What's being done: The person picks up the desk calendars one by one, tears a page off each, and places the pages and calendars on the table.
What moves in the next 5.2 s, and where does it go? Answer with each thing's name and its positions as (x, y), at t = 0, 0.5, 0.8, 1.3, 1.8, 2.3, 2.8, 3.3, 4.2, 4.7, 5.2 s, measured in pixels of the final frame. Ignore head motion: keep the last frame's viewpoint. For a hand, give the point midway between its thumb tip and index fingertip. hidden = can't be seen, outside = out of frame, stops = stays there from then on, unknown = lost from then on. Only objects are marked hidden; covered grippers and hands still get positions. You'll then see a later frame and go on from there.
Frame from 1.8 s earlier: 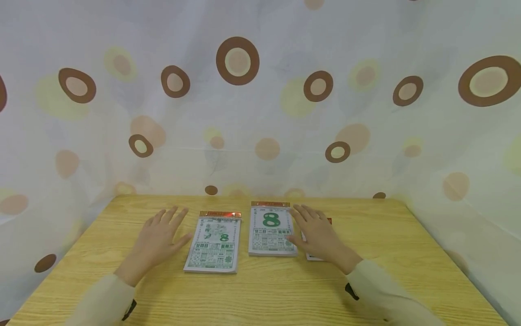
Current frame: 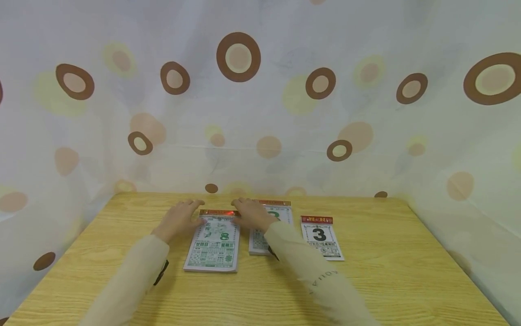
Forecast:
green-print tear-off calendar with red binding: (214, 241) (214, 241) (213, 241) (213, 241) (213, 241) (213, 239) (212, 238) (213, 232) (220, 212) (232, 205) (245, 202)
thin calendar page with green 8: (214, 243) (214, 243) (213, 243) (213, 243) (213, 242) (213, 242) (212, 242) (213, 236) (220, 216) (232, 208) (245, 206)
left hand: (214, 210) (215, 214) (216, 214) (217, 214) (215, 213) (213, 210) (212, 205) (210, 199) (217, 183) (229, 175) (239, 171)
right hand: (239, 210) (239, 215) (240, 218) (239, 216) (239, 212) (238, 209) (236, 205) (235, 198) (244, 182) (256, 174) (268, 171)

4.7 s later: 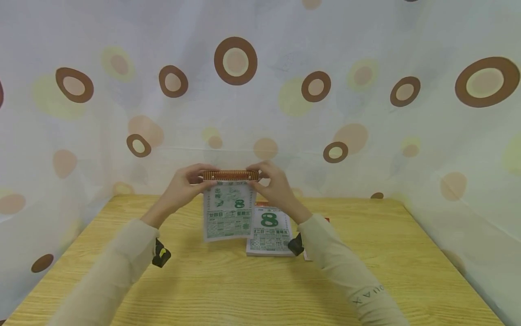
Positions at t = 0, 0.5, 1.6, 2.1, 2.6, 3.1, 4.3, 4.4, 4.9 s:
green-print tear-off calendar with red binding: (229, 206) (242, 203) (254, 202) (256, 202) stops
thin calendar page with green 8: (229, 209) (242, 207) (254, 206) (256, 206) stops
left hand: (226, 176) (237, 173) (247, 171) stops
right hand: (253, 175) (265, 173) (277, 186) (265, 211) (257, 225) (256, 228) stops

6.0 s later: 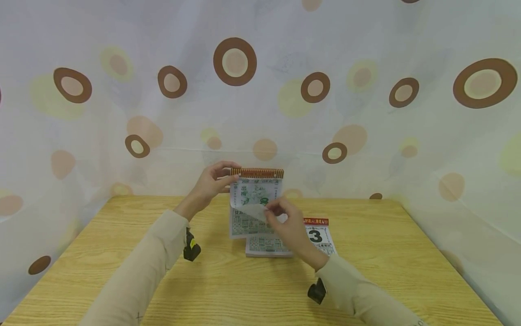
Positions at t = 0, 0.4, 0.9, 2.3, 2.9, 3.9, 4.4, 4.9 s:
thin calendar page with green 8: (256, 201) (258, 201) (262, 199) (267, 200) (269, 200) (276, 201) stops
right hand: (271, 209) (277, 203) (287, 199) (294, 197) (298, 196) (305, 193) stops

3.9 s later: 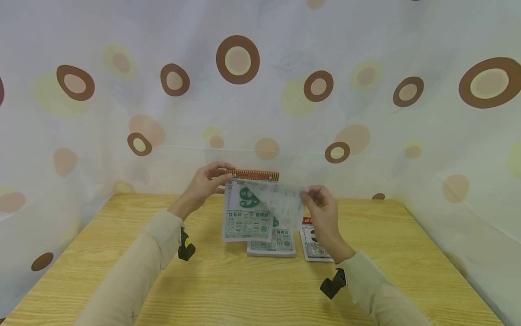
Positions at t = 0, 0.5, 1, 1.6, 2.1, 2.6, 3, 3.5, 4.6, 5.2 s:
green-print tear-off calendar with red binding: (249, 206) (249, 207) (250, 207) (244, 207) (245, 208) (245, 208) (237, 206) (235, 211) (237, 221) (237, 218)
thin calendar page with green 8: (278, 200) (279, 201) (279, 201) (284, 200) (286, 200) (286, 200) (295, 193) (294, 184) (298, 184) (298, 181)
left hand: (241, 172) (241, 173) (241, 172) (235, 171) (236, 172) (237, 172) (228, 170) (226, 172) (233, 179) (232, 177)
right hand: (307, 192) (308, 192) (309, 191) (315, 188) (317, 188) (317, 188) (327, 187) (329, 184) (331, 173) (332, 174)

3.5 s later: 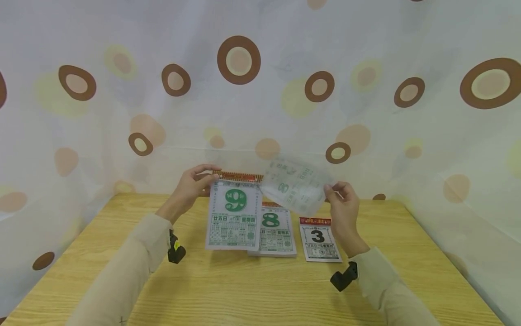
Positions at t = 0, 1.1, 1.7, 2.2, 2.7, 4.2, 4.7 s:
green-print tear-off calendar with red binding: (235, 211) (238, 221) (237, 218) (238, 217) (223, 216) (217, 204) (216, 204)
thin calendar page with green 8: (295, 185) (298, 184) (299, 181) (300, 180) (323, 177) (286, 206) (267, 214)
left hand: (227, 172) (234, 179) (232, 177) (232, 176) (219, 176) (211, 169) (213, 171)
right hand: (330, 184) (332, 173) (332, 174) (333, 174) (357, 175) (309, 187) (285, 192)

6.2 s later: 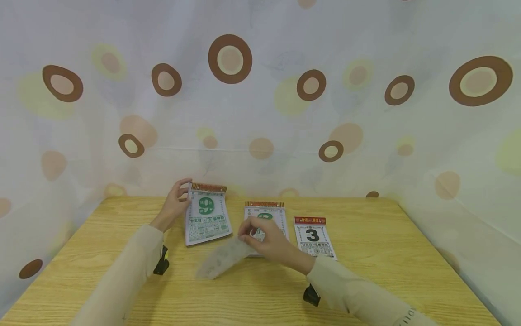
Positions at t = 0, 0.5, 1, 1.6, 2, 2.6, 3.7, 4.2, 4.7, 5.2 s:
thin calendar page with green 8: (225, 258) (219, 273) (204, 283) (202, 281) (201, 274) (198, 272) (199, 267) stops
left hand: (199, 189) (196, 192) (195, 195) (194, 201) (196, 203) (199, 203) (202, 203) (202, 202) (206, 198) (224, 205)
right hand: (246, 234) (243, 251) (242, 261) (242, 260) (240, 256) (237, 260) (228, 274) (227, 275) (232, 259) (254, 238)

